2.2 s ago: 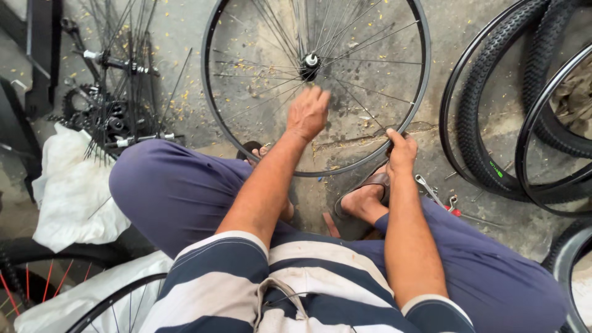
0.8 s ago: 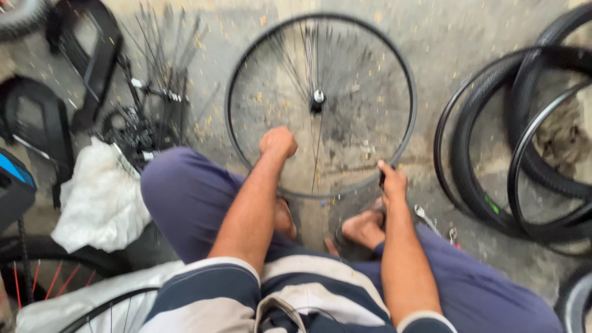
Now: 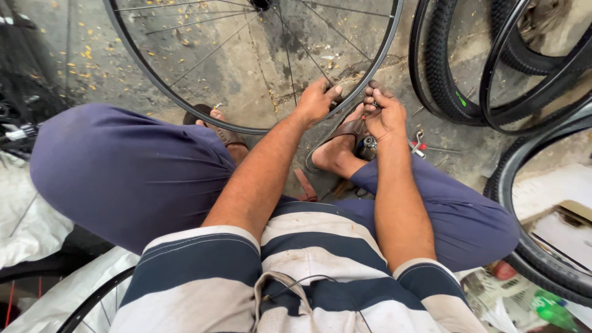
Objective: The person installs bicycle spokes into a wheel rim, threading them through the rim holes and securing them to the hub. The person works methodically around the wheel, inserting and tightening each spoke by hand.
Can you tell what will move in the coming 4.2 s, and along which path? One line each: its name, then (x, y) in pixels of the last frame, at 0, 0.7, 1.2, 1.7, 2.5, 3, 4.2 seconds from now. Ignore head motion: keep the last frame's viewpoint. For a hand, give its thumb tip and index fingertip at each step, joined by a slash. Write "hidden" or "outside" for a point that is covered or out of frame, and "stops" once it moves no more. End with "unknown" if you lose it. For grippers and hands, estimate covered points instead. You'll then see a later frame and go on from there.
handful of silver spoke nipples: (372, 102) (362, 118) (359, 111) (359, 108) (360, 105) (357, 102) (354, 106)
right hand: (375, 88)/(371, 80) (361, 102)/(362, 101) (355, 102)/(357, 97) (350, 101)/(353, 96) (349, 101)/(354, 94) (346, 103)/(350, 94) (353, 93)/(352, 89)

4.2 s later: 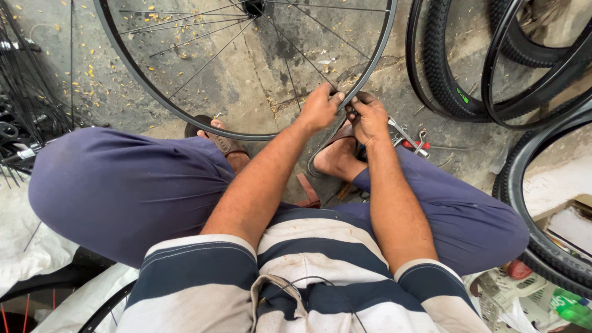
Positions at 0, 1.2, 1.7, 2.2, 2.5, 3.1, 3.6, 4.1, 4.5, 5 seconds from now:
black bicycle wheel with hub and spokes: (250, 20) (249, 22) (250, 26) (249, 24) (254, 21) (267, 27) (267, 34) (267, 35) (267, 33) (264, 27)
thin black spoke: (303, 56) (293, 47) (297, 47) (329, 48) stops
thin black spoke: (289, 72) (289, 72) (289, 72) (294, 66) (297, 63) (321, 49) stops
left hand: (345, 92)/(338, 93) (332, 95)/(338, 95) (336, 98)/(334, 95) (311, 79)/(303, 57) (318, 106)/(311, 103) (343, 88)/(335, 84) (340, 88)/(333, 83) (342, 90)/(335, 85) (339, 90)/(333, 86) (342, 98)/(336, 87)
right hand: (352, 96)/(350, 93) (348, 100)/(347, 95) (347, 99)/(347, 95) (347, 96)/(346, 92) (353, 89)/(352, 83) (356, 106)/(358, 101) (345, 111)/(347, 106) (345, 110)/(346, 105) (341, 111)/(344, 107) (341, 108)/(345, 103)

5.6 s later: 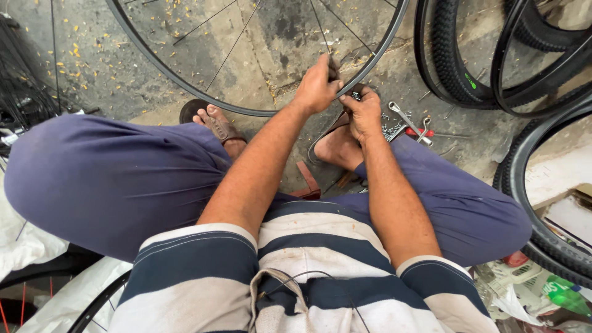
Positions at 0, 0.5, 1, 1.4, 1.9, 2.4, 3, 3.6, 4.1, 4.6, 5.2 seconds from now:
black bicycle wheel with hub and spokes: (261, 9) outside outside outside outside outside outside outside outside outside outside
thin black spoke: (322, 32) (316, 29) (316, 29) (312, 25) (314, 28) (314, 28) hidden hidden hidden hidden hidden
left hand: (343, 82)/(334, 67) (342, 81)/(331, 66) (339, 78)/(337, 66) (338, 85)/(327, 68) (286, 21)/(271, 9) outside outside (265, 43)/(263, 47) (249, 39)/(249, 43) outside outside
right hand: (341, 96)/(345, 86) (341, 98)/(343, 88) (373, 77)/(352, 83) (358, 78)/(348, 87) (340, 76)/(341, 85) (341, 76)/(342, 82) (339, 79)/(340, 78) (338, 69)/(344, 72) (345, 59)/(353, 66) (345, 64)/(352, 70) (336, 70)/(343, 76)

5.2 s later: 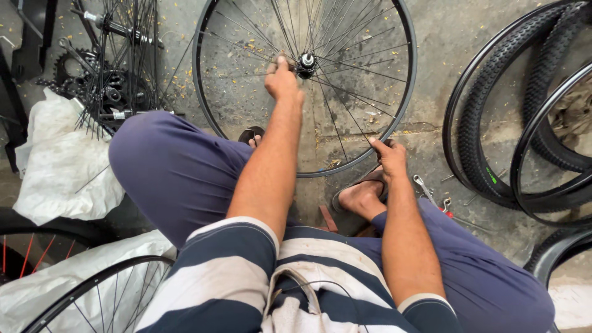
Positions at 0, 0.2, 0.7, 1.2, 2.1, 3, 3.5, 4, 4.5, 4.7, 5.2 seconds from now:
black bicycle wheel with hub and spokes: (305, 67) (305, 65) (308, 66) (306, 75) stops
handful of silver spoke nipples: hidden hidden hidden (403, 167) (399, 171) (397, 169) (394, 162) stops
thin black spoke: (252, 75) (245, 72) (321, 105) (347, 110) stops
left hand: (277, 45)/(281, 41) (265, 59)/(255, 63) (349, 137)/(339, 135) (375, 139)/(374, 143) (382, 138)/(380, 143) (380, 139)/(379, 143) (380, 139)/(378, 143) (381, 141)/(378, 142) (382, 145)/(377, 145) (381, 144)/(370, 146) (381, 145)/(371, 145)
right hand: (371, 139)/(376, 145) (371, 137)/(376, 144) (385, 129)/(390, 137) (406, 151)/(402, 145) (404, 155)/(405, 159) (397, 157)/(398, 156) (383, 157)/(388, 153) stops

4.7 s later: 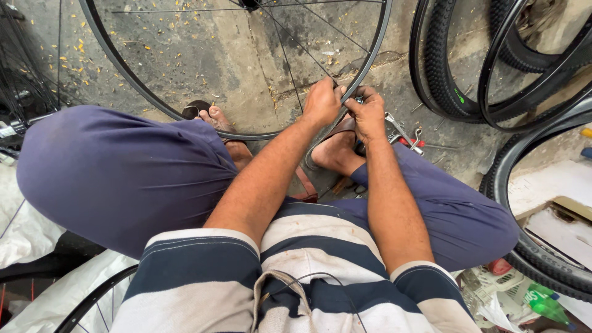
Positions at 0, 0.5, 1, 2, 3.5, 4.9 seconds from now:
black bicycle wheel with hub and spokes: (239, 19) (239, 18) (239, 16) (237, 13) (242, 12) (264, 29)
thin black spoke: (303, 49) (303, 49) (304, 49) (304, 49) (303, 45) (333, 31)
thin black spoke: (287, 61) (287, 61) (287, 61) (287, 61) (287, 61) (324, 46)
left hand: (343, 85)/(332, 89) (343, 87)/(333, 88) (345, 88)/(337, 88) (345, 83)/(333, 84) (336, 80)/(325, 75) (351, 81)/(343, 82)
right hand: (344, 97)/(349, 94) (347, 98)/(350, 94) (370, 92)/(362, 85) (354, 86)/(352, 86) (357, 88)/(354, 80) (356, 104)/(359, 99)

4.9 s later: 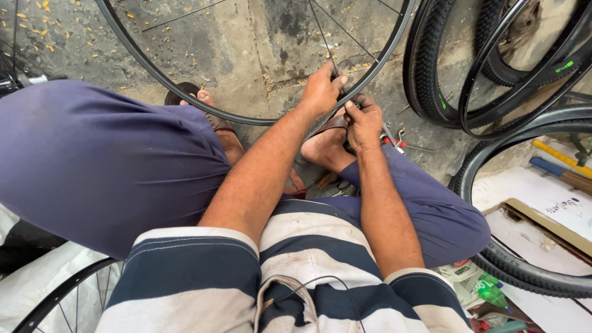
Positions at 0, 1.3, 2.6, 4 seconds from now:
black bicycle wheel with hub and spokes: (259, 11) outside outside outside
handful of silver spoke nipples: (355, 107) (353, 105) (341, 103) (338, 101)
thin black spoke: (324, 39) (315, 30) (309, 17) (296, 5)
left hand: (345, 78)/(336, 78) (340, 75)/(333, 75) (343, 77)/(333, 63) (331, 85)/(333, 77)
right hand: (348, 102)/(351, 97) (341, 100)/(343, 97) (340, 86)/(337, 83) (347, 78)/(339, 87)

